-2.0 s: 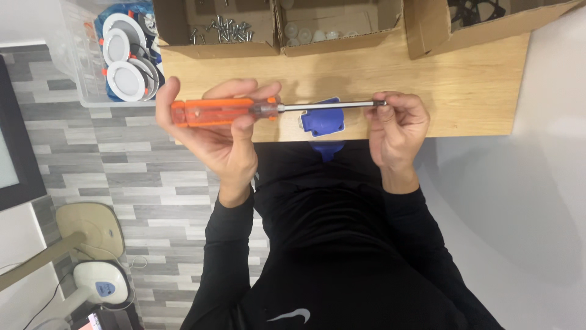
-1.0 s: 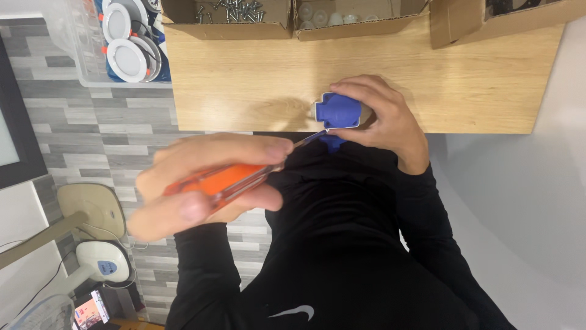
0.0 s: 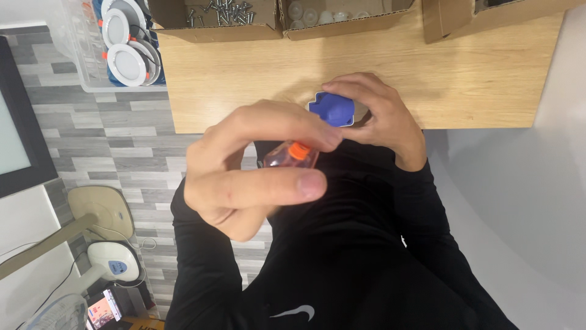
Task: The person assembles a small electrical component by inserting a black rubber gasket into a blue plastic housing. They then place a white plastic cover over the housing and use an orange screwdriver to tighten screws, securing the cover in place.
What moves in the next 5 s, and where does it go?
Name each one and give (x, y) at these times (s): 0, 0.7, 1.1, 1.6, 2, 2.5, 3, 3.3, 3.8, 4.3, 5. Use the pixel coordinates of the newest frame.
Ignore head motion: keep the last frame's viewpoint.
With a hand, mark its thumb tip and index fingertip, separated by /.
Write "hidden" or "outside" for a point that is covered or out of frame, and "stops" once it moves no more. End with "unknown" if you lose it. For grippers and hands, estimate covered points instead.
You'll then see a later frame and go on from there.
orange-handled screwdriver: (297, 154) (301, 155) (300, 167) (300, 163) (295, 172) (295, 158) (307, 165) (309, 157) (305, 159) (307, 156) (320, 158)
left hand: (292, 147)/(319, 183) (328, 219)/(311, 169) (296, 242)/(323, 185) (318, 181)/(326, 185) (314, 196)/(317, 210) (303, 167)/(309, 176) (328, 180)/(326, 193) (354, 182)/(326, 191) (354, 187)/(323, 188) (356, 190)/(325, 184) (334, 170)/(335, 176)

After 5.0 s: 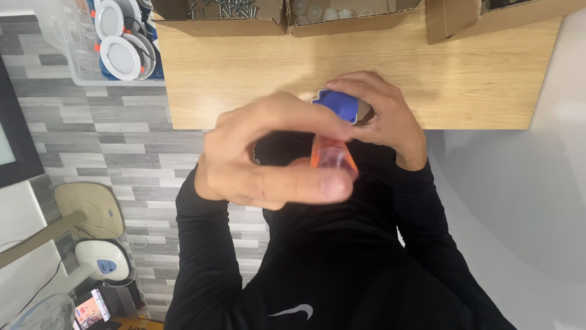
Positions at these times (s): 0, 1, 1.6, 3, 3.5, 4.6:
orange-handled screwdriver: (331, 153) (331, 149) (330, 192) outside (169, 126) (253, 141)
blue and white socket housing: (338, 106) (363, 111) (338, 109) (338, 106) stops
small silver screw: hidden hidden hidden outside (335, 38) (385, 110)
left hand: (344, 166)/(348, 172) (317, 129)/(328, 128) (338, 222)/(336, 220) outside (163, 167)/outside (231, 177)/(134, 172)
right hand: (329, 123)/(329, 86) (331, 136)/(331, 99) (329, 126)/(330, 88) (326, 132)/(332, 84) (349, 116)/(352, 76) (380, 111)/(384, 106)

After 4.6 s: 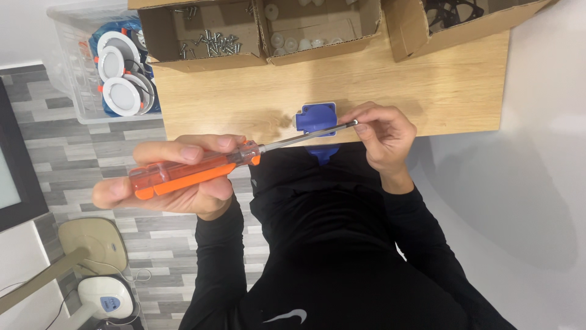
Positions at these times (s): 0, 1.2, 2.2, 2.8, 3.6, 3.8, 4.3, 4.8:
orange-handled screwdriver: (238, 158) (201, 165) (272, 154) (305, 155) (308, 139) (312, 147) (306, 140) (298, 133)
blue and white socket housing: (317, 119) (322, 115) (330, 106) stops
small silver screw: hidden (305, 114) (316, 96) stops
small silver screw: (355, 122) (325, 124) (317, 122) hidden hidden hidden hidden hidden
left hand: (221, 191)/(135, 190) (182, 201)/(77, 210) (297, 169)/(235, 172) (327, 180)/(328, 138) (346, 165)/(333, 145) (303, 144)/(331, 159) (310, 141)/(335, 157) (311, 128)/(329, 146)
right hand: (357, 124)/(360, 119) (307, 136)/(317, 96) (308, 143)/(331, 78) (313, 130)/(329, 80) (312, 131)/(325, 80) (318, 122)/(327, 81) (315, 122)/(327, 81) (312, 129)/(327, 80)

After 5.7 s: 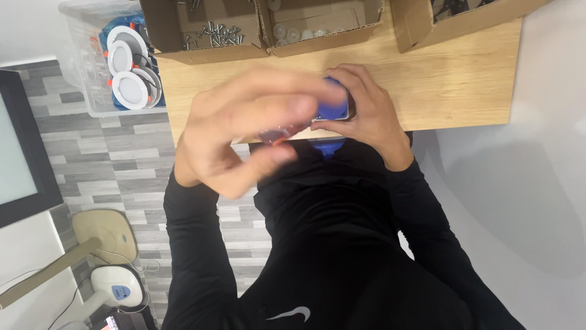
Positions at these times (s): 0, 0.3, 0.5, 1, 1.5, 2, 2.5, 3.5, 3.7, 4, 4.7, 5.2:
orange-handled screwdriver: (282, 134) (298, 125) (303, 127) (293, 117) (301, 106) (303, 140) (306, 131) (330, 110) (332, 121) (307, 131) (124, 170) (37, 167)
small silver screw: hidden hidden hidden hidden hidden hidden hidden (310, 163) (311, 164) (317, 113) hidden hidden
left hand: (288, 140)/(310, 108) (325, 161)/(324, 132) (303, 127)/(323, 140) (324, 142)/(320, 123) (333, 143)/(327, 112) (332, 155)/(325, 117) (331, 144)/(324, 106) (332, 88)/(347, 121) (307, 108)/(348, 143) (277, 121)/(331, 142) (26, 205)/(137, 187) outside/(36, 167)
right hand: (309, 130)/(327, 72) (312, 121)/(328, 71) (314, 118)/(328, 72) (314, 119)/(328, 72) (315, 119)/(329, 73) (314, 122)/(328, 73) (313, 124)/(326, 77) (312, 129)/(333, 72) (308, 129)/(315, 109) (311, 130)/(332, 72) (316, 114)/(321, 116) (316, 115)/(327, 117)

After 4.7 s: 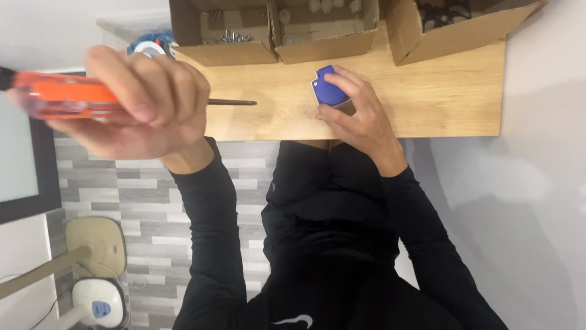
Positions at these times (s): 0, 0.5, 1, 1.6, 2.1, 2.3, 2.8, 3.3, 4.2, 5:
orange-handled screwdriver: (128, 101) (55, 59) (114, 37) (155, 15) (191, 1) (194, 6) (185, 31) (136, 102) (244, 164) (238, 149)
small silver screw: hidden hidden hidden hidden hidden hidden hidden (235, 31) (353, 143) (344, 142)
left hand: (35, 113)/(137, 118) outside/(54, 60) (144, 39)/outside (180, 31)/(109, 26) (221, 13)/outside (227, 11)/outside (208, 18)/(182, 10) (141, 128)/(35, 148) (227, 183)/(155, 175) (210, 166)/(154, 143)
right hand: (314, 109)/(319, 107) (314, 110)/(324, 110) (310, 108)/(324, 70) (310, 109)/(325, 62) (311, 109)/(325, 63) (310, 110)/(324, 63) (309, 112)/(321, 65) (329, 100)/(344, 70) (356, 148)/(364, 145) (333, 159)/(344, 139)

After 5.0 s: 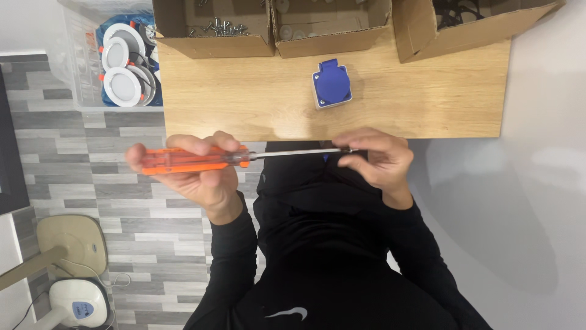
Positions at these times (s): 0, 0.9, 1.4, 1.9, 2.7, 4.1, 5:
orange-handled screwdriver: (238, 158) (231, 148) (272, 132) (318, 121) (331, 120) (347, 139) (339, 123)
blue and white socket housing: (332, 84) (337, 104) (338, 104) (338, 105) (340, 106) (337, 102) (341, 114)
small silver screw: (353, 149) (328, 124) (336, 115) (347, 115) hidden hidden hidden
left hand: (209, 177)/(144, 153) (227, 180)/(122, 160) (287, 154)/(205, 124) (335, 137)/(322, 91) (347, 121)/(350, 97) (348, 166)/(378, 107) (329, 109)/(364, 84)
right hand: (337, 164)/(350, 144) (313, 138)/(332, 76) (314, 132)/(331, 77) (312, 133)/(330, 80) (312, 130)/(330, 81) (330, 101)/(334, 85) (315, 122)/(334, 95)

